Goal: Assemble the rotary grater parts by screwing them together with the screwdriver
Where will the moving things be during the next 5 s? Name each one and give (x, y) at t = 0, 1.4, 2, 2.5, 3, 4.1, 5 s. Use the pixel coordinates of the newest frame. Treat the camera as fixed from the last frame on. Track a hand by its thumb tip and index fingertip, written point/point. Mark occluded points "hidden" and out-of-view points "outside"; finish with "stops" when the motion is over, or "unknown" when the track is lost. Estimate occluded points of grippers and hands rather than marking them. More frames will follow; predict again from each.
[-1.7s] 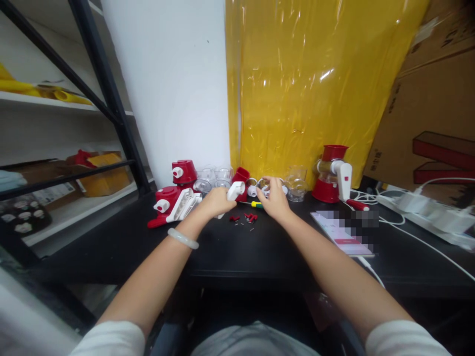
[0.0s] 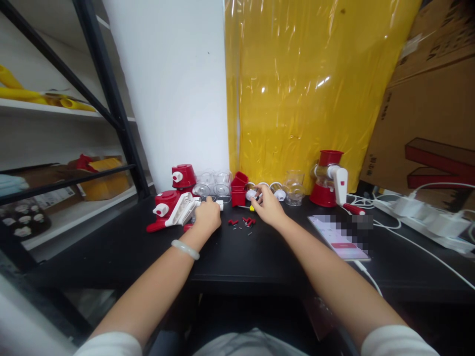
white crank handle with red grip: (219, 207) (204, 216) stops
left hand: (216, 215)/(214, 210) (203, 212)/(205, 201) unknown

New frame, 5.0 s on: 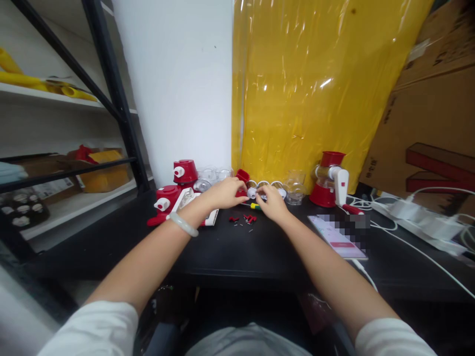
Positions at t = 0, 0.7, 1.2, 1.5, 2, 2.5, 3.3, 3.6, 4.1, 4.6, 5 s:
green and yellow screwdriver: (254, 206) (254, 206) (254, 206) (254, 206) (254, 206) (268, 206) (281, 190) (293, 187) (300, 184) (296, 184) (294, 184)
clear plastic grater housing: (295, 188) (298, 182) (261, 174) (250, 177) (244, 178) (247, 180) (251, 185) (251, 184) (254, 189) stops
left hand: (248, 199)/(247, 192) (255, 203)/(257, 203) (249, 192)/(251, 169) (242, 191)/(242, 171) (242, 187)/(229, 169) unknown
right hand: (258, 196)/(258, 194) (289, 186)/(304, 188) (271, 180)/(276, 157) (248, 194)/(238, 177) (267, 192)/(268, 188) (260, 208)/(264, 203) (272, 189)/(275, 193) (305, 181)/(306, 185) (314, 181)/(310, 185) (309, 180)/(307, 184) (308, 179)/(307, 183)

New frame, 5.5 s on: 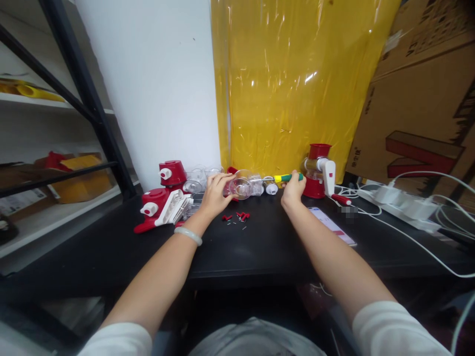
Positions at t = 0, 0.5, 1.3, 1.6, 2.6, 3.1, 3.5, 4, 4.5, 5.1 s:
clear plastic grater housing: (243, 186) (244, 190) (245, 191) (246, 191) (249, 192) (249, 192) (251, 194) (250, 195) (251, 197) (251, 202)
left hand: (236, 194)/(235, 178) (238, 198)/(236, 181) (242, 202)/(238, 182) (242, 201)/(239, 182) (244, 203)/(241, 182) (244, 203)/(240, 183) (244, 204)/(241, 184) (244, 204)/(240, 186) (245, 204)/(241, 186) (244, 203)/(241, 189)

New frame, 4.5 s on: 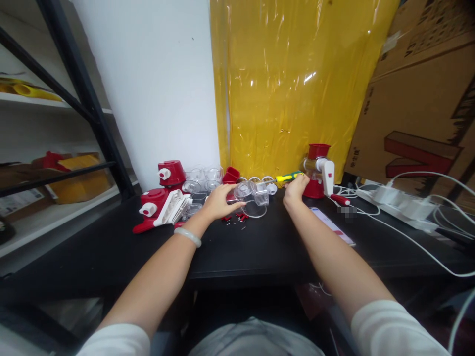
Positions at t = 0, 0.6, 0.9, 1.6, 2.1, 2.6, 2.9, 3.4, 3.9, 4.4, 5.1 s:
green and yellow screwdriver: (281, 179) (279, 181) (280, 181) (280, 180) (273, 184) (270, 188) (266, 188) (261, 189) (260, 189) (262, 188) (264, 188)
clear plastic grater housing: (251, 196) (250, 201) (251, 200) (250, 200) (242, 198) (237, 202) (232, 203) (228, 205) (228, 206) (231, 208) (233, 209)
left hand: (245, 204)/(240, 185) (244, 203)/(241, 188) (244, 203)/(241, 188) (244, 203)/(241, 186) (237, 200)/(234, 184) (232, 203)/(231, 190) (226, 205)/(226, 190) (221, 209)/(220, 191) (222, 215)/(222, 193) (227, 217)/(228, 196) (228, 218)/(229, 199)
right hand: (301, 175)/(299, 173) (298, 169)/(295, 172) (299, 173)/(294, 170) (297, 169)/(294, 173) (291, 177)/(288, 178) (285, 182)/(282, 182) (281, 183)/(278, 183) (276, 183)/(273, 183) (275, 182)/(272, 183) (277, 181)/(274, 181) (278, 179)/(275, 180)

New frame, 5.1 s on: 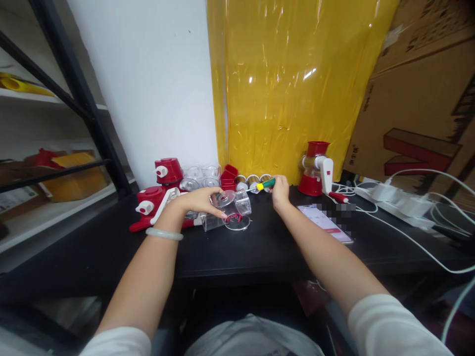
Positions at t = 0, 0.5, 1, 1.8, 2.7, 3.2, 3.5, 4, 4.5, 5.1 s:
left hand: (225, 216)/(226, 197) (226, 215)/(228, 197) (226, 209)/(225, 191) (225, 206)/(223, 188) (227, 206)/(224, 191) (224, 215)/(222, 196) (227, 221)/(227, 200) (230, 221)/(232, 200) (235, 215)/(236, 190) (240, 208)/(239, 186)

